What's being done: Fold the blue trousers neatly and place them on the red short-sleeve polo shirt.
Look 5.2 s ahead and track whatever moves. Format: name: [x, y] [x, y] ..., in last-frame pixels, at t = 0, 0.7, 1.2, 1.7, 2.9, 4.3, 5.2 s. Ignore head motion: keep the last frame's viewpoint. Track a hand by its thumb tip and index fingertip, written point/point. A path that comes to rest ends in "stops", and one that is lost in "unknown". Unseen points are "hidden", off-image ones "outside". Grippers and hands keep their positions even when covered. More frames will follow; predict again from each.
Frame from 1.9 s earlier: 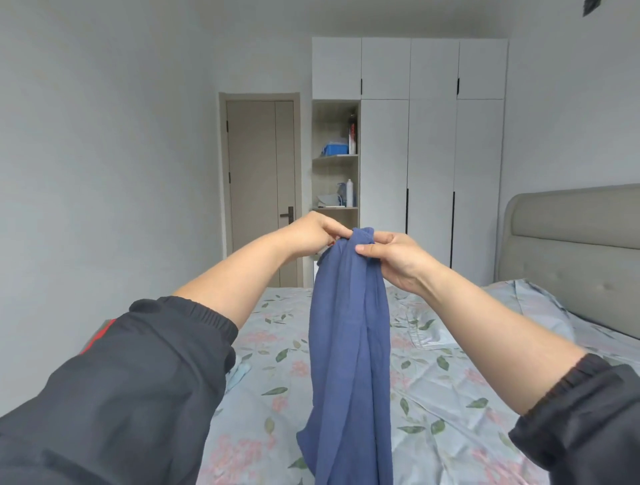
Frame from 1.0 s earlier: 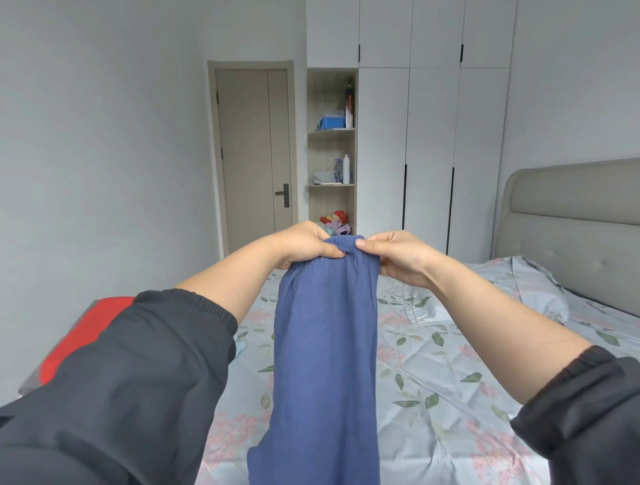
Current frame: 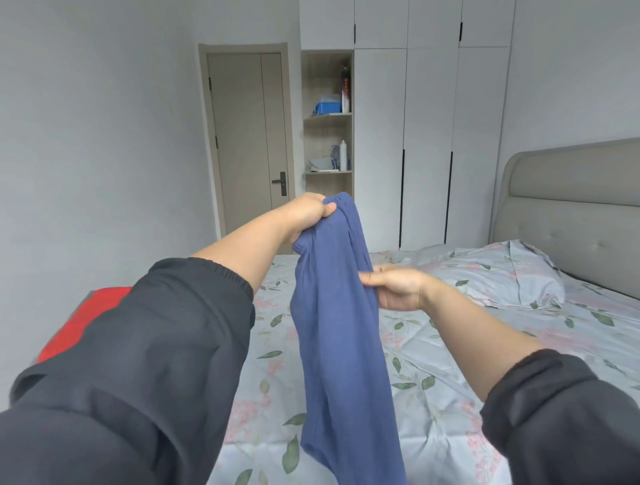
blue trousers: [345, 350] [499, 234] [358, 324] [350, 390] [339, 398] [322, 397] [331, 390]
left hand: [333, 208]/[337, 216] [436, 154]/[444, 162] [292, 278]/[294, 287] [212, 376]/[208, 376] [363, 400]/[360, 381] [359, 395]/[349, 377] [358, 386]/[362, 371]
right hand: [351, 276]/[339, 278] [535, 137]/[534, 158] [330, 285]/[339, 268] [295, 384]/[305, 367] [466, 391]/[466, 390] [387, 367]/[378, 359] [441, 404]/[434, 390]

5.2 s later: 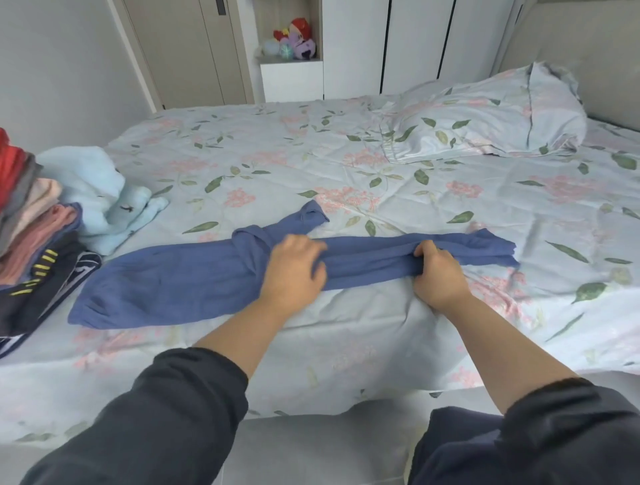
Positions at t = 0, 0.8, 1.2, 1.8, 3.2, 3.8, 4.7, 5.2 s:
blue trousers: [280, 268] [293, 273] [307, 273] [309, 273] [320, 269] [315, 274] [306, 270] [296, 277]
left hand: [315, 262]/[322, 241] [401, 296]/[401, 273] [399, 296]/[397, 266] [399, 300]/[399, 267] [269, 238]/[278, 239] [320, 283]/[302, 255] [318, 275]/[305, 253] [342, 288]/[345, 251]
right hand: [426, 274]/[418, 257] [509, 270]/[506, 273] [538, 277]/[542, 271] [490, 223]/[494, 228] [403, 254]/[414, 240] [352, 228]/[363, 251] [349, 197]/[347, 200] [478, 245]/[494, 229]

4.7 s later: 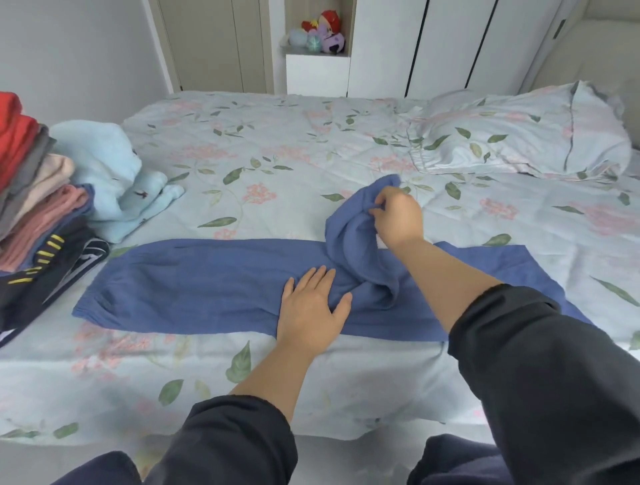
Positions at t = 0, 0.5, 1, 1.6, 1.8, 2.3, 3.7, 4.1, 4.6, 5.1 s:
blue trousers: [330, 283] [319, 290] [331, 292] [337, 291] [341, 290] [352, 296] [339, 292] [346, 294] [340, 294] [350, 290]
left hand: [345, 291]/[330, 264] [370, 307]/[376, 267] [394, 304]/[398, 303] [420, 280]/[414, 261] [420, 296]/[408, 266] [418, 293]/[409, 265] [417, 293]/[410, 265] [411, 292]/[405, 267] [380, 288]/[374, 263] [238, 299]/[234, 275]
right hand: [384, 207]/[381, 211] [520, 274]/[538, 258] [527, 288]/[522, 294] [573, 290]/[585, 275] [596, 285]/[639, 282] [587, 300]/[575, 295] [508, 233]/[503, 224] [507, 291]/[500, 282] [542, 305]/[536, 307] [325, 292]/[340, 268]

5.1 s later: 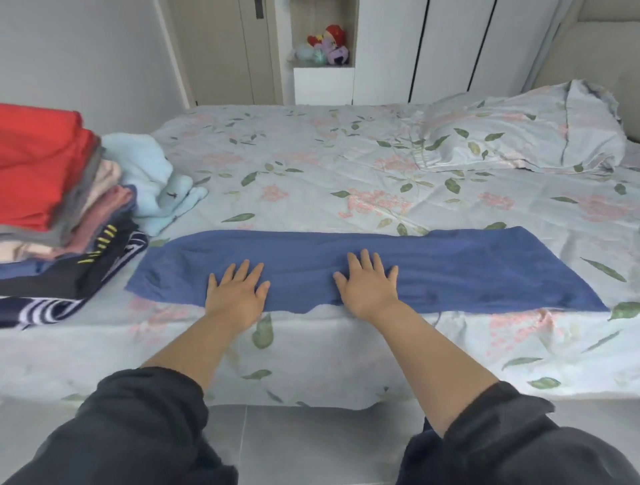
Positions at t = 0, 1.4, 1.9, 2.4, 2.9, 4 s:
blue trousers: [360, 270] [394, 272] [401, 273] [352, 273] [404, 274] [400, 274]
left hand: [262, 279]/[258, 260] [297, 267]/[303, 247] [260, 269]/[259, 271] [173, 265]/[163, 263] [345, 236]/[345, 218] [296, 287]/[289, 274]
right hand: [337, 271]/[351, 252] [353, 241]/[348, 240] [311, 268]/[320, 251] [230, 275]/[252, 255] [391, 250]/[384, 256] [336, 240]/[333, 247]

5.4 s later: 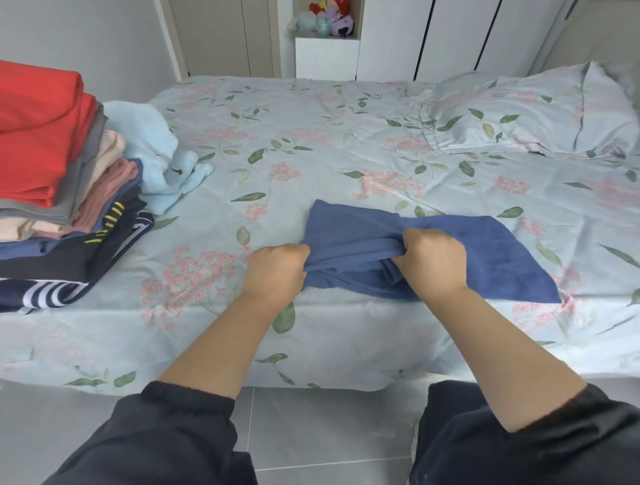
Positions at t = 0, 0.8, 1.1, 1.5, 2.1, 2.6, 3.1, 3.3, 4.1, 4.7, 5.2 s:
blue trousers: [425, 255] [416, 256] [419, 257] [383, 256] [441, 250] [441, 260] [433, 262] [425, 263] [439, 262] [398, 264] [182, 260]
left hand: [285, 279]/[293, 272] [293, 236]/[292, 258] [328, 250]/[326, 252] [267, 243]/[274, 239] [474, 212]/[468, 207] [403, 251]/[385, 242] [415, 281]/[396, 261] [411, 282]/[398, 279] [401, 247]/[392, 256] [345, 234]/[356, 237] [164, 151]/[227, 148]
right hand: [415, 260]/[414, 258] [439, 244]/[426, 239] [377, 265]/[389, 247] [325, 261]/[337, 239] [488, 234]/[475, 242] [493, 259]/[488, 241] [404, 207]/[401, 201] [391, 221]/[397, 225] [465, 237]/[486, 257] [428, 253]/[420, 252] [254, 206]/[253, 195]

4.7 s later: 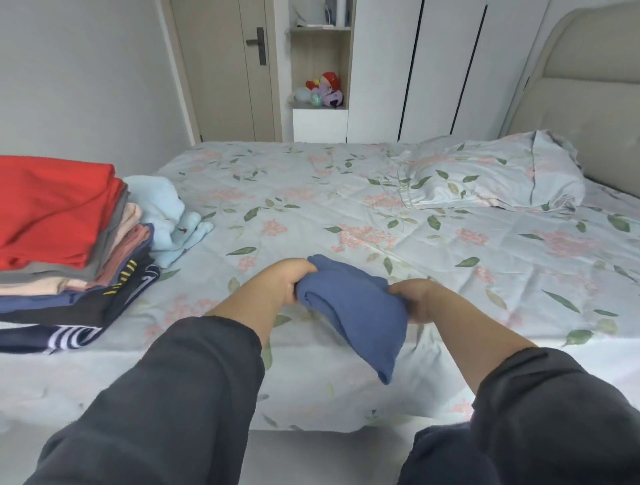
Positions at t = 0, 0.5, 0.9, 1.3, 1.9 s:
blue trousers: [357, 310] [175, 310] [43, 285] outside [24, 221]
left hand: [311, 285]/[318, 288] [168, 236]/[211, 231] outside outside [14, 188]/[11, 178]
right hand: [384, 300]/[381, 299] [231, 269]/[231, 260] [87, 218]/[71, 218] [2, 97]/[24, 96] [42, 190]/[56, 184]

